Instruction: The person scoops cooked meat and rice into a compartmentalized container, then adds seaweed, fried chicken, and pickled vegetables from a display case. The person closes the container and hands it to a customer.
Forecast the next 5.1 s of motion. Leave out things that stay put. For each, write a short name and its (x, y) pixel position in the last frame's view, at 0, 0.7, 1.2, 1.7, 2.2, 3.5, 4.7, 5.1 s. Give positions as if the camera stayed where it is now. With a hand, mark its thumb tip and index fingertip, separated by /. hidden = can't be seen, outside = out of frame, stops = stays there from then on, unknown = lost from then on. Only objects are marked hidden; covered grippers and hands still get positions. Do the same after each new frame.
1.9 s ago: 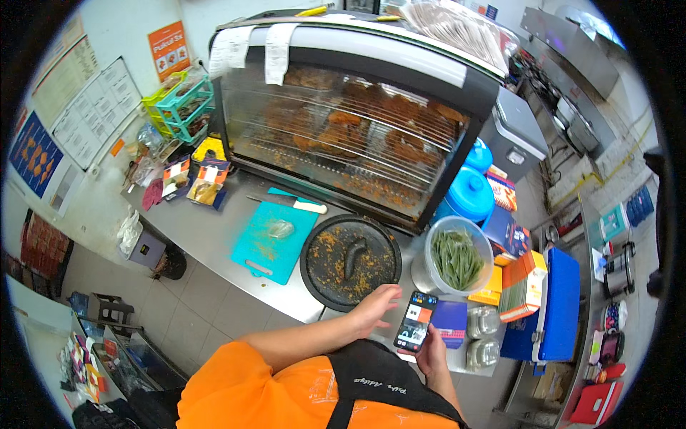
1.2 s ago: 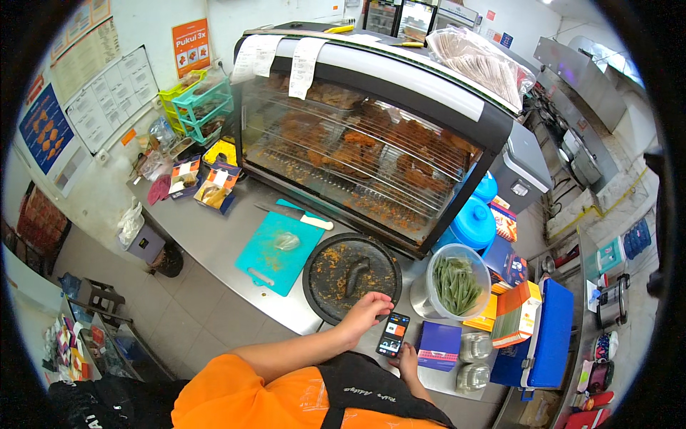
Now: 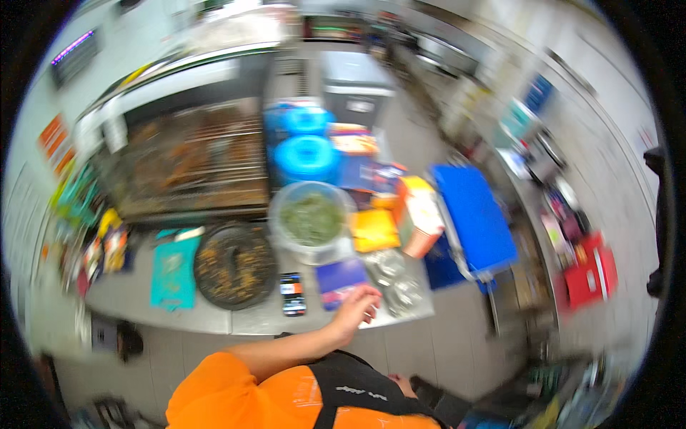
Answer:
orange and red paper takeout box: hidden hidden (580, 249) (580, 249) (582, 248) (547, 181) (544, 199) (544, 199)
left hand: (376, 299)/(379, 297) (591, 348)/(605, 356) (614, 265)/(627, 272) (567, 235)/(563, 231) (532, 210)/(529, 210) (534, 187)/(531, 188) (585, 218)/(584, 215) (585, 219)/(585, 218)
right hand: (389, 377)/(389, 376) outside (512, 358)/(508, 359) (567, 246)/(573, 248) (576, 247)/(587, 249) (544, 190)/(544, 190) (550, 236)/(554, 238) (558, 238)/(560, 240)

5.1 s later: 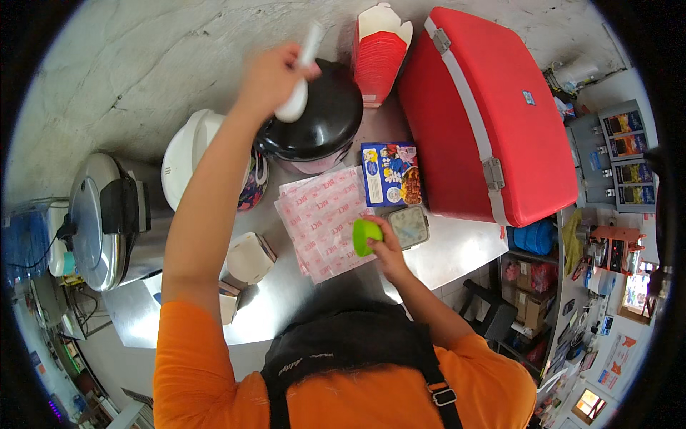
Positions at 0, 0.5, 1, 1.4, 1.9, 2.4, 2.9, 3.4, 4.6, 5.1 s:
orange and red paper takeout box: (250, 257) (250, 257) (250, 257) (250, 257) (250, 257) (250, 257) (250, 257) (250, 257) (256, 250) (261, 249)
small green plastic cup: (367, 236) (409, 217) (343, 174) (303, 127) (317, 141) (302, 155) (307, 153) (312, 164) (238, 234) (233, 241)
white rice paddle: (299, 77) (344, 270) stops
black rice cooker lid: (316, 109) (306, 106) (339, 51) (352, 43) (362, 42) (360, 37) stops
left hand: (313, 78)/(304, 71) (281, 120)/(289, 91) (326, 59)/(343, 19) (374, 25)/outside (383, 3)/outside (267, 185)/(291, 188) (261, 176)/(311, 171) (252, 177)/(313, 164) (242, 267)/(221, 250) (243, 261)/(229, 243)
right hand: (369, 242)/(366, 218) (428, 217)/(416, 195) (357, 175)/(352, 148) (312, 136)/(295, 123) (316, 141)/(306, 129) (309, 167)/(294, 152) (307, 160)/(296, 151) (315, 176)/(305, 164) (242, 226)/(236, 207) (242, 252)/(232, 232)

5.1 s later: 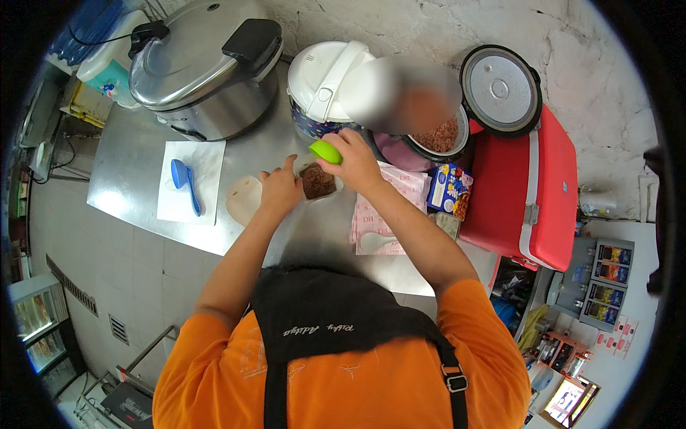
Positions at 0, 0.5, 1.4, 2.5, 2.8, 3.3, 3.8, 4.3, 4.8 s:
small green plastic cup: (326, 151) (315, 172) (394, 206) stops
blue plastic rice scoop: (184, 182) (184, 182) (184, 182) (184, 177) (184, 182) (169, 51) (235, 65) (185, 84) (160, 70)
large steel rice cooker lid: (202, 51) (202, 51) (202, 51) (198, 51) (198, 44) outside (281, 1) (259, 2) (244, 11)
left hand: (296, 181)/(293, 157) (294, 177)/(294, 156) (234, 188)/(228, 171) (155, 36)/(159, 13) (161, 18)/outside unknown
right hand: (318, 168)/(323, 145) (313, 180)/(316, 162) (502, 139)/(513, 133) (200, 200)/(209, 184) (200, 200)/(206, 178) (184, 75)/(188, 43) (238, 82)/(253, 74) (182, 94)/(203, 93) (163, 60)/(186, 75)

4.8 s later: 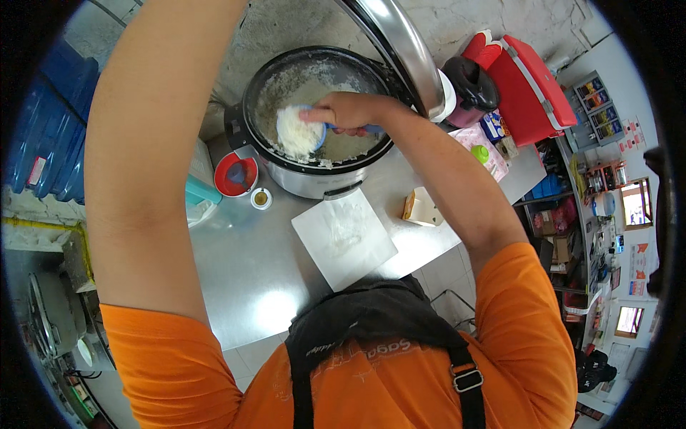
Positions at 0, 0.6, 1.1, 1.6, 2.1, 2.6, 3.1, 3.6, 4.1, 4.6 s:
orange and red paper takeout box: (442, 164) (442, 164) (442, 164) (442, 164) (442, 164) (439, 161) (481, 214) (559, 240) (568, 310) (574, 327)
blue and orange paper takeout box: (422, 207) (422, 207) (422, 207) (422, 207) (422, 207) (409, 207) (452, 217) (542, 230) (560, 284) (577, 311)
blue plastic rice scoop: (308, 131) (384, 192) (427, 203) (423, 200) (359, 222) (347, 230) (347, 230) hidden hidden hidden
large steel rice cooker lid: (399, 51) (343, 63) (324, 104) (323, 101) (323, 101) (323, 101) (323, 101) hidden hidden hidden
left hand: outside outside (235, 95)/(228, 77) (235, 142)/(202, 129) (299, 235)/(288, 222) (394, 210)/(375, 193) (415, 196)/(424, 202) (545, 215)/(544, 234) (565, 292)/(558, 300) (580, 318)/(572, 326)
right hand: (301, 119)/(317, 132) (404, 161)/(369, 190) (429, 220)/(435, 192) (435, 201)/(431, 195) (376, 229)/(367, 208) (418, 174)/(424, 172) (469, 222)/(465, 219) (562, 247)/(560, 245) (583, 300)/(581, 304) (529, 415)/(527, 417)

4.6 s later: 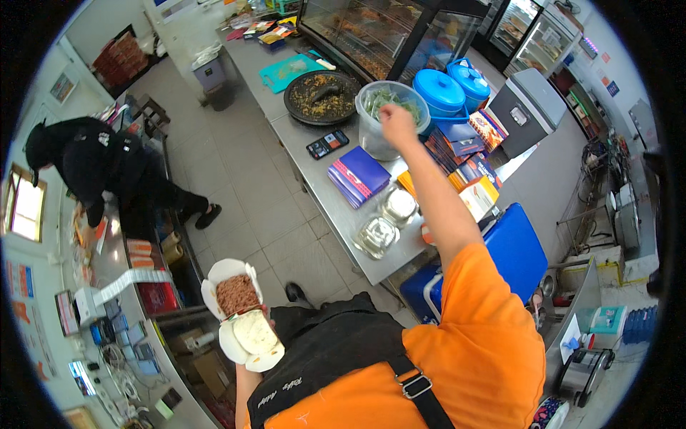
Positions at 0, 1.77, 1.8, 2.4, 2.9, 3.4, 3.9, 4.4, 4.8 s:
orange and red paper takeout box: (234, 292) (262, 43) (262, 41) (267, 20) (267, 29) (268, 28) (279, 53) stops
blue and orange paper takeout box: (252, 339) (235, 38) (235, 37) (245, 18) (241, 26) (247, 34) (258, 59) stops
clear sachet of green seasoning: hidden (259, 38) (259, 37) (268, 17) (257, 13) (268, 34) (277, 54) stops
clear sachet of green seasoning: hidden (259, 1) (257, 0) (245, 5) (247, 35) (253, 42) (262, 66) stops
sliding glass display case door: hidden (330, 20) (330, 20) (330, 20) (330, 20) (330, 20) (330, 20) (330, 20) (318, 0)
left hand: (222, 317)/(255, 302) (249, 47)/(260, 52) (249, 46)/(260, 50) (255, 27)/(267, 31) (258, 33)/(267, 38) (261, 39)/(269, 46) (268, 62)/(274, 68) (266, 43)/(271, 43) (318, 10)/(319, 1)
right hand: (383, 118)/(380, 113) (266, 14)/(264, 8) (263, 13)/(262, 8) (246, 16)/(246, 15) (266, 20)/(269, 16) (267, 27)/(271, 27) (268, 57)/(269, 58) (300, 61)/(305, 61) (302, 70)/(308, 66)

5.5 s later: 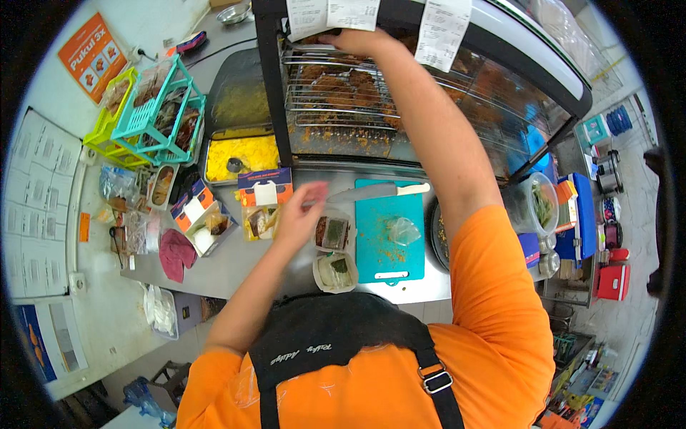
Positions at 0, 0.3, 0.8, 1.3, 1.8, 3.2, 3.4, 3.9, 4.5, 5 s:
left hand: (321, 203)/(323, 185) (257, 271)/(255, 259) (300, 225)/(302, 214) (313, 239)/(314, 232) (316, 239)/(318, 231) (283, 247)/(284, 239) (290, 242)/(291, 233) (290, 245)/(292, 236) (274, 255)/(276, 247) (271, 255)/(272, 248)
right hand: (323, 36)/(327, 24) (351, 30)/(354, 24) (346, 118)/(333, 108) (336, 231)/(324, 219) (340, 233)/(331, 230) (357, 33)/(352, 29) (349, 77)/(342, 68) (331, 191)/(321, 184) (309, 39)/(314, 33) (315, 40)/(319, 28)

